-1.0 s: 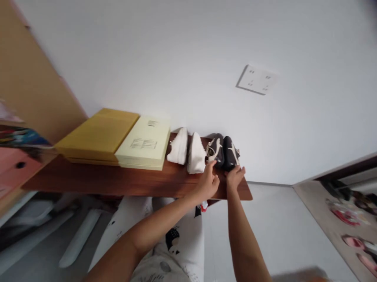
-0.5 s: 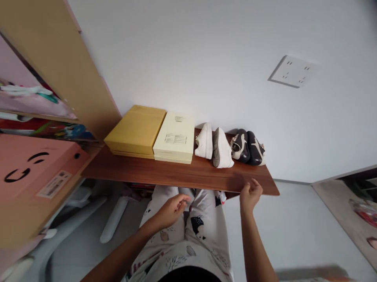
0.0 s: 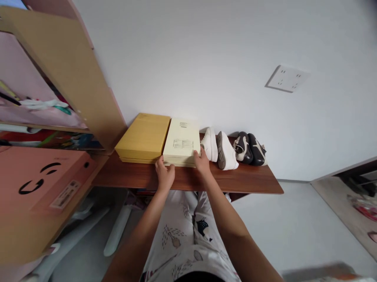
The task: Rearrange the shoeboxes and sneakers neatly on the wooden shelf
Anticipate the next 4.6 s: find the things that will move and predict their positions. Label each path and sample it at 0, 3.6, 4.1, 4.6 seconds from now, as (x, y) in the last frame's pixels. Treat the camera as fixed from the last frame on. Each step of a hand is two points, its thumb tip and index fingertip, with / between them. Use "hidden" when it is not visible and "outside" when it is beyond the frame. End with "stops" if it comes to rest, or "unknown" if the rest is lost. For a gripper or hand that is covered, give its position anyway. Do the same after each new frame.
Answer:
yellow shoebox: (144, 138) (141, 133) (142, 133) (151, 134)
left hand: (171, 167)/(165, 157) (119, 137)/(122, 136) (120, 140)/(129, 143) (129, 150)/(133, 150)
right hand: (195, 152)/(197, 148) (136, 135)/(149, 133) (144, 138)/(156, 135) (158, 143)/(165, 135)

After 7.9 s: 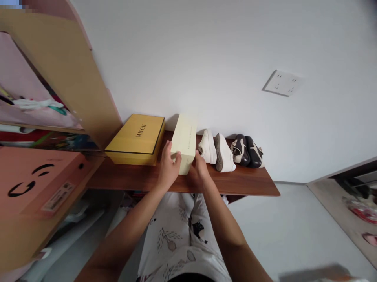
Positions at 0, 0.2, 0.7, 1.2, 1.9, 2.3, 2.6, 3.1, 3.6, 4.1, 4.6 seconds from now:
left hand: (180, 154)/(173, 142) (172, 154)/(173, 148) (169, 156)/(171, 156) (166, 153)/(164, 149) (165, 152)/(166, 150) (164, 150)/(164, 150) (184, 176)/(178, 169) (215, 159)/(203, 151) (217, 160)/(212, 152) (213, 162)/(213, 153) (210, 161)/(211, 154)

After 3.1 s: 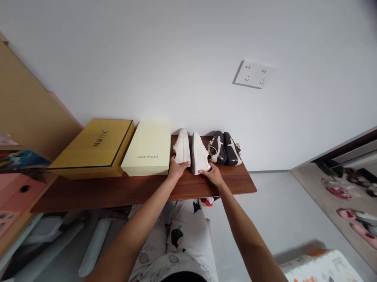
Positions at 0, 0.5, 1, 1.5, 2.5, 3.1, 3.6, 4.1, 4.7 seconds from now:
left hand: (190, 162)/(177, 155) (192, 163)/(186, 155) (188, 165)/(188, 156) (185, 164)/(186, 157) (220, 166)/(218, 151) (224, 164)/(223, 156) (222, 165)/(224, 158) (221, 164)/(223, 158) (218, 179)/(221, 166)
right hand: (198, 171)/(203, 167) (201, 170)/(205, 164) (198, 165)/(198, 159) (196, 165)/(196, 160) (235, 156)/(242, 152) (234, 163)/(236, 158) (232, 163)/(232, 157) (232, 162)/(231, 158) (232, 165)/(235, 154)

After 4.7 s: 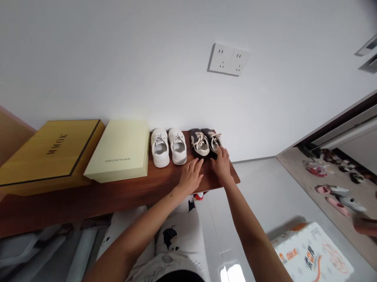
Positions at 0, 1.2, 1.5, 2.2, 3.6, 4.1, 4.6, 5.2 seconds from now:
yellow shoebox: (51, 155) (55, 154) (23, 139) (59, 154) (56, 156) stops
left hand: (200, 174)/(202, 161) (35, 175)/(37, 176) (32, 185)/(15, 185) (67, 193)/(69, 194) unknown
right hand: (214, 159)/(216, 147) (123, 164)/(130, 170) (100, 174)/(110, 164) (114, 183)/(113, 183) (185, 156)/(183, 157) (214, 150)/(221, 146) (225, 147)/(229, 148) (215, 173)/(218, 170)

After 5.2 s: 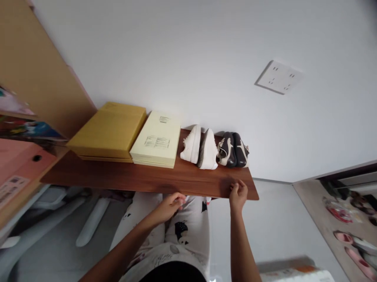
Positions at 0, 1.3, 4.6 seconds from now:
yellow shoebox: (110, 132) (110, 132) (91, 130)
left hand: (185, 199)/(185, 201) (72, 175)/(69, 170) (58, 139)/(56, 138)
right hand: (236, 184)/(238, 181) (120, 158)/(130, 145) (105, 140)/(112, 140)

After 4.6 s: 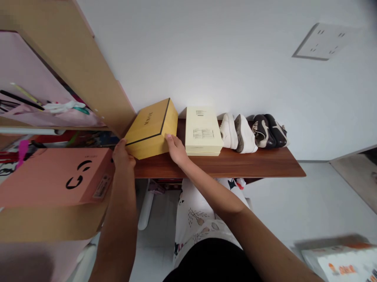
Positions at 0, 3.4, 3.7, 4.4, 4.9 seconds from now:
left hand: (126, 141)/(124, 140) (188, 137)/(190, 134) unknown
right hand: (167, 134)/(165, 135) (209, 131)/(206, 126) (219, 132)/(220, 125) (222, 144)/(216, 140) (216, 153)/(210, 149)

